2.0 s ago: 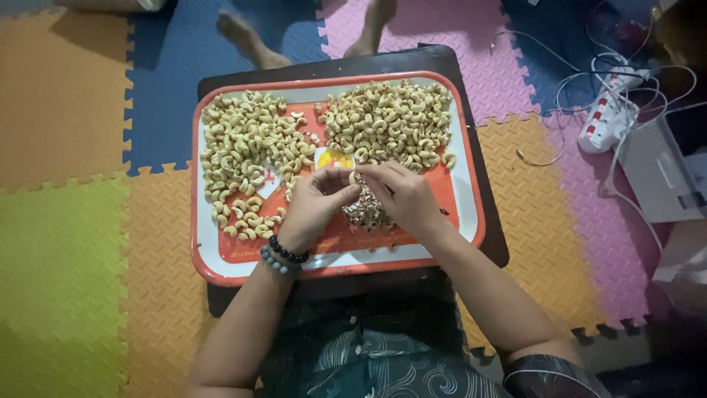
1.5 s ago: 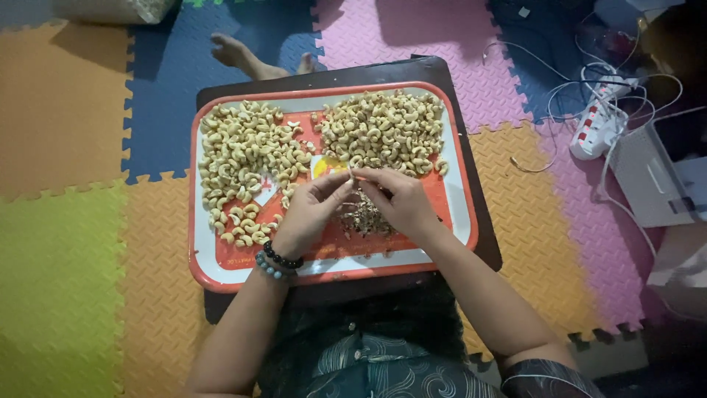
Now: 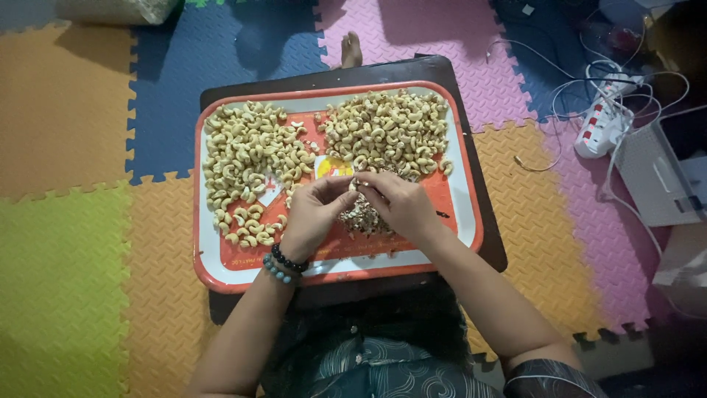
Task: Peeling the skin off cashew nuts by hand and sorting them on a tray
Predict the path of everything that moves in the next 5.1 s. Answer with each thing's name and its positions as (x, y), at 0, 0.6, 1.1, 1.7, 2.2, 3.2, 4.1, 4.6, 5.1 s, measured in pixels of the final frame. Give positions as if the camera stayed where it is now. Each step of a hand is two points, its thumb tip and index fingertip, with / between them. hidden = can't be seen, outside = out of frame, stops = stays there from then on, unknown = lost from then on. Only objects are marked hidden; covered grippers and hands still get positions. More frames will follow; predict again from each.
left hand: (358, 194)/(352, 179) (356, 193)/(350, 179) (351, 187)/(350, 178) (343, 182)/(349, 179) (345, 187)/(351, 182) (344, 183)/(350, 179) (349, 186)/(349, 172) (352, 188)/(349, 173) (355, 190)/(349, 175)

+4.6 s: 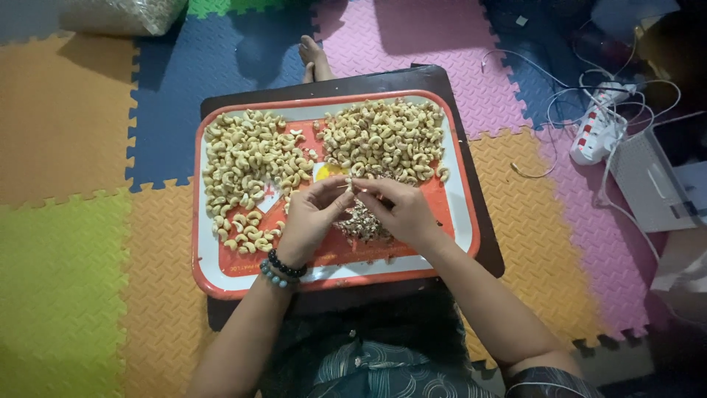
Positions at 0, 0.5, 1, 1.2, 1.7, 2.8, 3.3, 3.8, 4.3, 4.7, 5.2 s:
small dark-handled peeling knife: (386, 201) (385, 201) (391, 202) (385, 201) (384, 201) (385, 200) (387, 197) (387, 196) (390, 195) (407, 185) (408, 186)
left hand: (351, 194)/(348, 179) (353, 196)/(348, 181) (357, 198)/(352, 185) (353, 196)/(348, 183) (352, 197)/(348, 182) (347, 191)/(347, 183) (345, 189)/(351, 182) (345, 193)/(357, 182) (343, 192)/(355, 184) (299, 176)/(297, 157) (331, 169)/(331, 161)
right hand: (360, 194)/(355, 181) (360, 193)/(353, 178) (363, 189)/(354, 183) (359, 195)/(353, 181) (359, 195)/(353, 180) (360, 191)/(354, 182) (363, 186)/(357, 176) (363, 187)/(357, 181) (365, 187)/(360, 184) (383, 173)/(375, 163) (386, 173)/(380, 158)

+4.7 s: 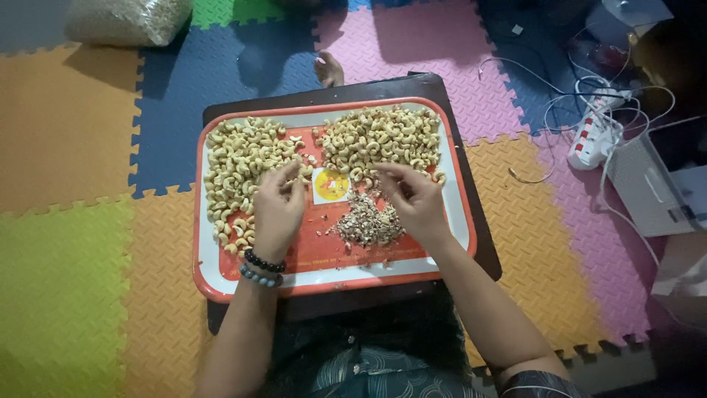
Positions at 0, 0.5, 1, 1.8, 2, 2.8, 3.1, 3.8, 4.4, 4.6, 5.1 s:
small dark-handled peeling knife: (405, 189) (407, 190) (397, 194) (408, 184) (395, 186) (382, 187) (375, 185) (377, 183) (375, 188) (377, 186) (377, 194)
left hand: (300, 180)/(298, 162) (332, 174)/(332, 166) (348, 179)/(350, 168) (339, 180)/(341, 164) (342, 181)/(344, 163) (340, 185)/(347, 175) (342, 184)/(351, 176) (344, 187)/(355, 177) (342, 188)/(351, 180) (340, 184)/(344, 173) (335, 184)/(334, 171)
right hand: (383, 177)/(374, 167) (385, 177)/(379, 162) (373, 183)/(371, 169) (376, 169)/(375, 154) (372, 171)/(368, 156) (349, 180)/(348, 177) (353, 182)/(352, 179) (358, 181)/(357, 180) (352, 185)/(353, 184) (350, 186)/(351, 177) (352, 185)/(344, 168)

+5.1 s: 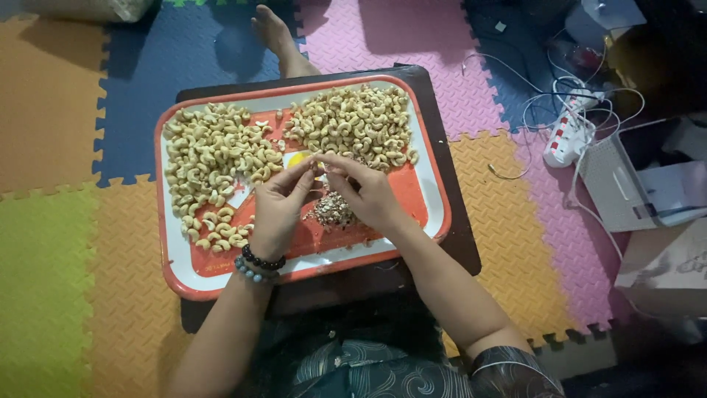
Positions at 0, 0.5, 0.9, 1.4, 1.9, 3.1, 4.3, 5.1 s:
small dark-handled peeling knife: (353, 184) (347, 181) (350, 183) (359, 184) (360, 186) (353, 187) (353, 183) (330, 199)
right hand: (328, 174)/(319, 156) (327, 176)/(318, 158) (325, 177)/(316, 159) (324, 176)/(317, 163) (324, 177)/(316, 166) (327, 178)/(319, 167) (330, 175)/(319, 164) (293, 189)/(287, 164)

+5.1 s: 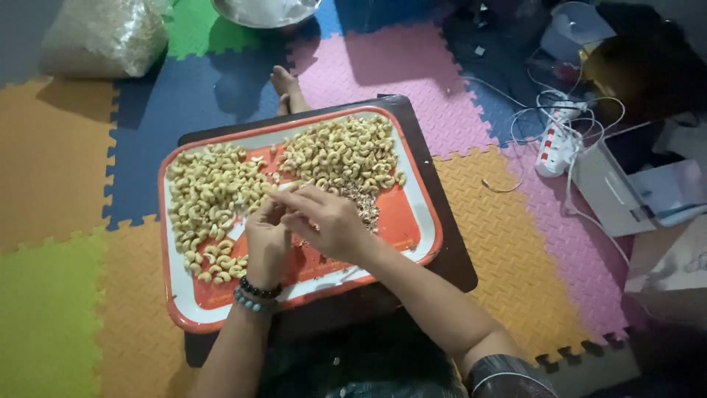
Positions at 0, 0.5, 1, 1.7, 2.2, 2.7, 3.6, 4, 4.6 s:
small dark-handled peeling knife: (314, 224) (327, 208) (332, 207) (334, 210) (334, 211) (333, 208) (335, 206) (334, 211) (331, 211)
left hand: (305, 206)/(299, 188) (292, 198)/(291, 188) (295, 199)/(291, 185) (306, 203)/(305, 191) stops
right hand: (278, 218)/(271, 195) (308, 205)/(297, 181) (310, 205)/(298, 191) (309, 201)/(301, 195) (311, 202)/(303, 196) (310, 202)/(303, 193) (314, 201)/(308, 188) (312, 202)/(305, 196) (308, 204)/(299, 190)

